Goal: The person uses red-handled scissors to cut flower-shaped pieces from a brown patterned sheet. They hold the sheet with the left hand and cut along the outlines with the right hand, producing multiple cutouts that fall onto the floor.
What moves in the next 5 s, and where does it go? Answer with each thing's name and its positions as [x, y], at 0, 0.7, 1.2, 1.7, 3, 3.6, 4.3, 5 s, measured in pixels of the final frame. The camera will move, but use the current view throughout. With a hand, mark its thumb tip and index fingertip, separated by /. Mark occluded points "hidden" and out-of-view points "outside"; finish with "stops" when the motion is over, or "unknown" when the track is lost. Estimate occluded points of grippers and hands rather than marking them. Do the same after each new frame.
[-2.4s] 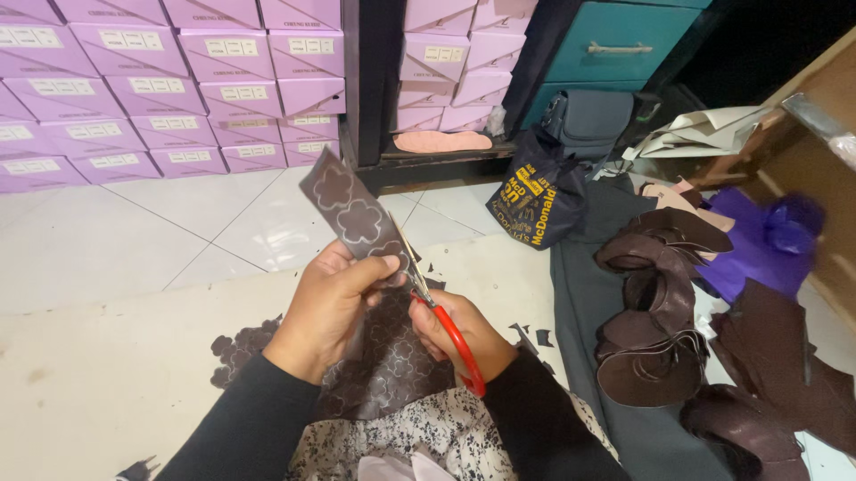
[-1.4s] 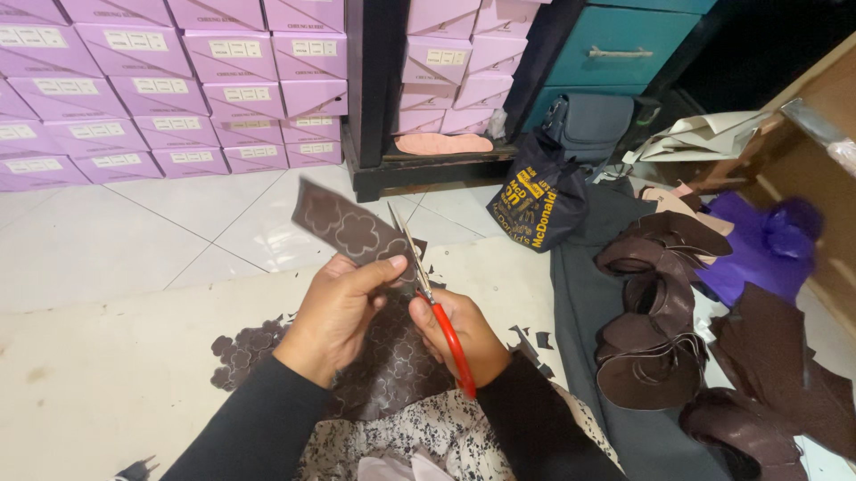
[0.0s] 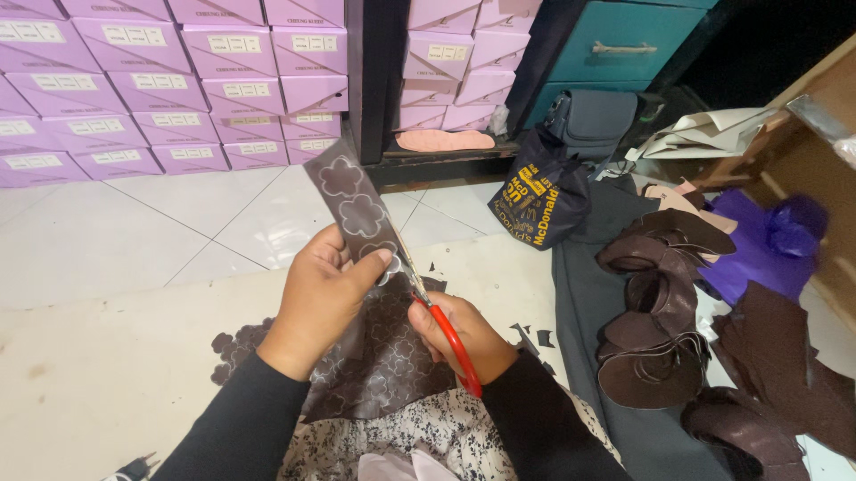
red-handled scissors: [427, 301] [410, 304] [397, 320] [374, 347] [311, 389] [292, 414] [359, 361] [338, 383]
brown flower-patterned strip: [358, 214] [346, 218] [329, 225] [314, 240] [260, 263] [272, 296] [345, 260] [334, 277]
left hand: [385, 257]/[387, 239] [370, 259]/[372, 245] [341, 274]/[332, 215] [301, 305]/[296, 216] [224, 321]/[225, 333] [199, 337]/[203, 341] [286, 298]/[285, 306] [271, 315]/[271, 321]
right hand: [413, 307]/[422, 333] [398, 308]/[406, 335] [381, 331]/[394, 357] [358, 361]/[369, 385] [285, 403]/[305, 437] [260, 442]/[288, 465] [334, 375]/[352, 409] [313, 402]/[327, 417]

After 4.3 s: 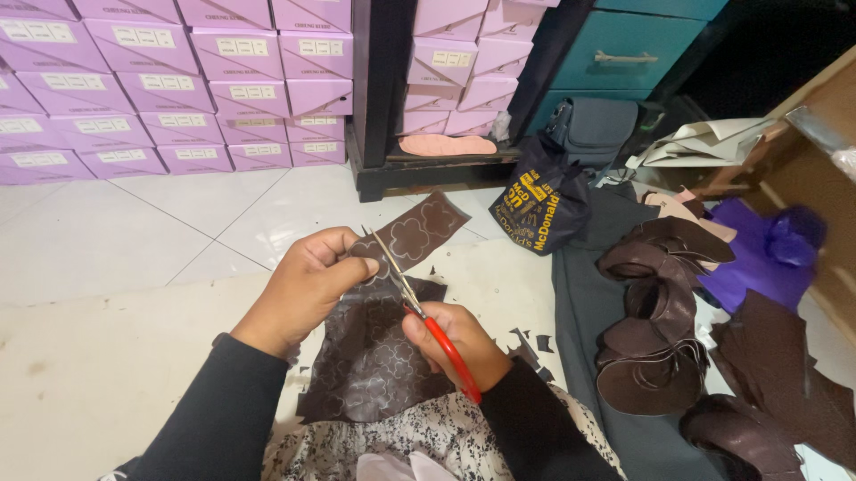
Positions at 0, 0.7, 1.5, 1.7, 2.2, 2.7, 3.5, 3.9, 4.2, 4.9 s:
red-handled scissors: [420, 311] [410, 323] [422, 310] [430, 303] [425, 304] [417, 306] [421, 287] [426, 273] [422, 277] [409, 274]
brown flower-patterned strip: [412, 238] [408, 249] [408, 229] [419, 216] [422, 235] [416, 239] [413, 204] [417, 198] [409, 205] [392, 212]
left hand: [372, 265]/[372, 271] [366, 275]/[366, 279] [370, 253]/[377, 257] [379, 249]/[383, 248] [379, 259]/[386, 258] [376, 261]/[380, 260] [388, 243]/[388, 246] [387, 229]/[386, 231] [380, 224]/[386, 226] [368, 219]/[373, 226]
right hand: [405, 319]/[415, 347] [398, 333]/[400, 349] [407, 324]/[409, 328] [418, 311]/[412, 325] [413, 311]/[412, 330] [403, 317]/[405, 328] [408, 292]/[394, 297] [411, 281]/[403, 291] [407, 280]/[415, 304] [396, 279]/[404, 303]

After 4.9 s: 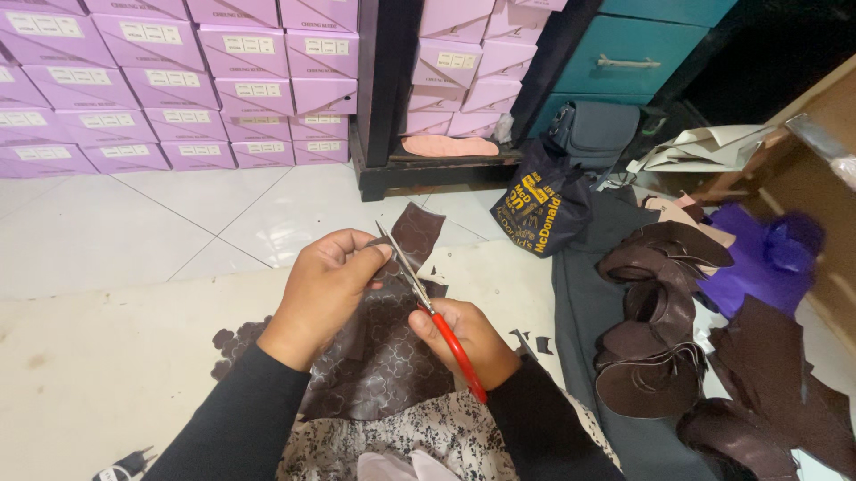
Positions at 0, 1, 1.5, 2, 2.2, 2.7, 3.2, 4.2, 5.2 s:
red-handled scissors: [429, 309] [408, 291] [362, 343] [373, 330] [379, 327] [364, 339] [362, 332] [351, 345] [350, 337]
brown flower-shaped cutout: [381, 254] [366, 236] [294, 274] [325, 261] [329, 262] [305, 269] [310, 261] [280, 271] [305, 298]
left hand: [385, 248]/[390, 255] [369, 237]/[379, 241] [303, 275]/[314, 283] [336, 268]/[346, 270] [339, 267]/[351, 269] [312, 278]/[325, 284] [318, 273]/[331, 277] [284, 286]/[300, 290] [306, 288]/[309, 282]
right hand: [415, 316]/[423, 340] [392, 291]/[395, 321] [344, 351]/[359, 379] [355, 335]/[366, 366] [361, 327]/[367, 358] [345, 346]/[359, 375] [343, 338]/[350, 366] [330, 357]/[344, 378] [333, 342]/[343, 372]

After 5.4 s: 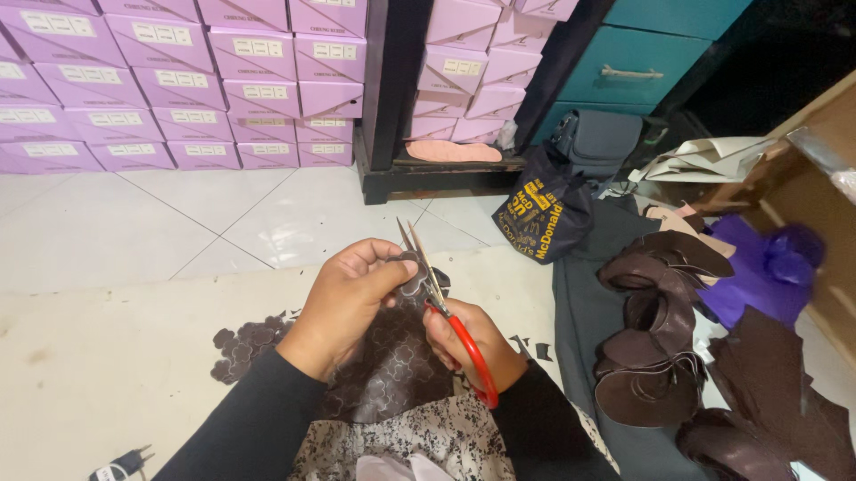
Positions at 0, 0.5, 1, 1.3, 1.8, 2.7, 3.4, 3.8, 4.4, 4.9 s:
red-handled scissors: [444, 310] [448, 307] [445, 311] [444, 314] [467, 302] [463, 228] [421, 213] [380, 207] [410, 202] [385, 213]
brown flower-patterned strip: hidden hidden hidden hidden [411, 317] [414, 237] [321, 203] [313, 196] [314, 192] [287, 184]
brown flower-shaped cutout: [409, 274] [406, 267] [399, 267] [397, 268] [389, 281] hidden hidden hidden hidden hidden
left hand: [410, 265]/[409, 263] [407, 257]/[410, 257] [401, 256]/[404, 255] [396, 261]/[400, 258] [389, 277]/[395, 279] [316, 236]/[315, 255] [316, 210]/[336, 195] [307, 199]/[313, 198] [335, 212]/[340, 224] [312, 196]/[316, 212]
right hand: [434, 315]/[435, 340] [438, 315]/[441, 337] [433, 317]/[438, 339] [434, 320]/[440, 345] [422, 320]/[448, 312] [426, 250]/[448, 244] [379, 219]/[395, 224] [340, 225]/[359, 222] [365, 213]/[385, 209] [340, 214]/[357, 220]

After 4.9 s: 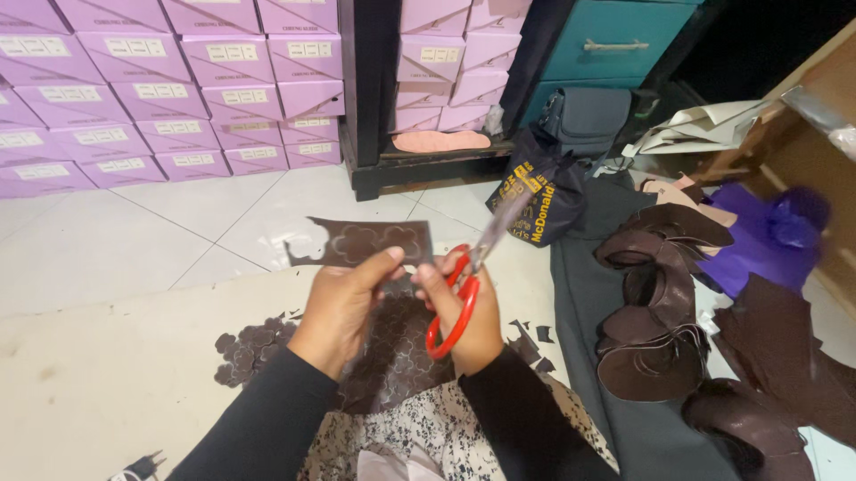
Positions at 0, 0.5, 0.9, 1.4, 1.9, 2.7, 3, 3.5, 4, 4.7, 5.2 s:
red-handled scissors: [472, 266] [466, 268] [447, 279] [463, 273] [469, 269] [457, 278] [456, 279] [458, 282] [465, 288] [467, 295] [461, 295]
brown flower-patterned strip: [368, 244] [389, 290] [388, 269] [424, 246] [436, 243] [423, 249] [421, 252] [419, 255] [424, 262] [420, 266] [421, 277]
left hand: [394, 254]/[396, 267] [409, 283]/[390, 235] [391, 248]/[401, 240] [430, 224]/[429, 223] [441, 221]/[440, 221] [423, 227]/[423, 226] [422, 228]/[422, 230] [420, 229]/[419, 230] [426, 238]/[423, 234] [429, 250]/[413, 234] [429, 256]/[423, 255]
right hand: [428, 271]/[442, 275] [431, 290]/[446, 282] [418, 298]/[434, 297] [446, 283]/[452, 298] [454, 287]/[463, 295] [446, 302]/[450, 304] [443, 300]/[451, 307] [444, 302]/[453, 311] [453, 308]/[462, 315] [459, 317]/[469, 319] [453, 324]/[462, 322]

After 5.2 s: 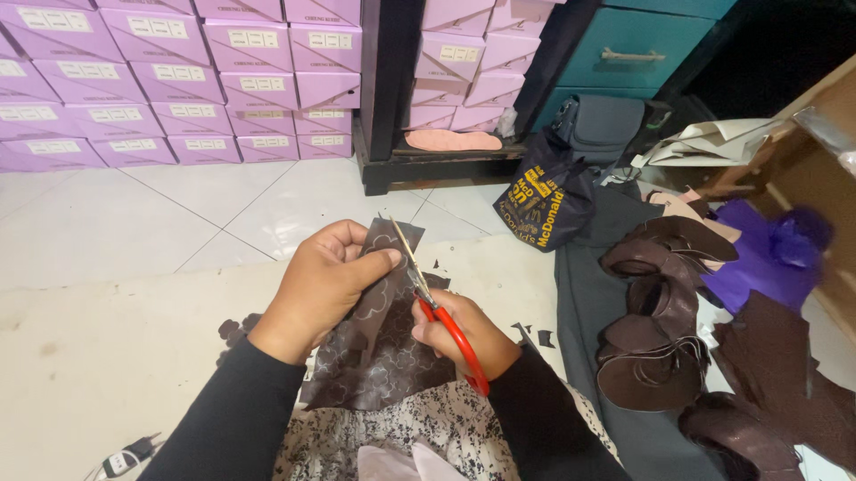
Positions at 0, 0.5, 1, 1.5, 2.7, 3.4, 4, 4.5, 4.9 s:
red-handled scissors: [429, 301] [431, 298] [445, 297] [445, 297] [448, 298] [446, 288] [427, 295] stops
brown flower-patterned strip: [383, 277] [389, 279] [415, 276] [408, 282] [389, 281] [402, 249] [363, 244] [362, 244] [354, 242]
left hand: [394, 253]/[388, 251] [394, 249]/[398, 245] [410, 243]/[406, 252] [403, 246]/[414, 245] [401, 247]/[412, 249] [435, 267]/[454, 292] [396, 239]/[395, 234] [401, 245]/[404, 245] [395, 243]/[398, 242]
right hand: [417, 332]/[428, 331] [419, 324]/[426, 326] [420, 317]/[402, 297] [425, 306]/[406, 297] [435, 320]/[445, 329] [435, 305]/[434, 308] [408, 312]/[412, 323] stops

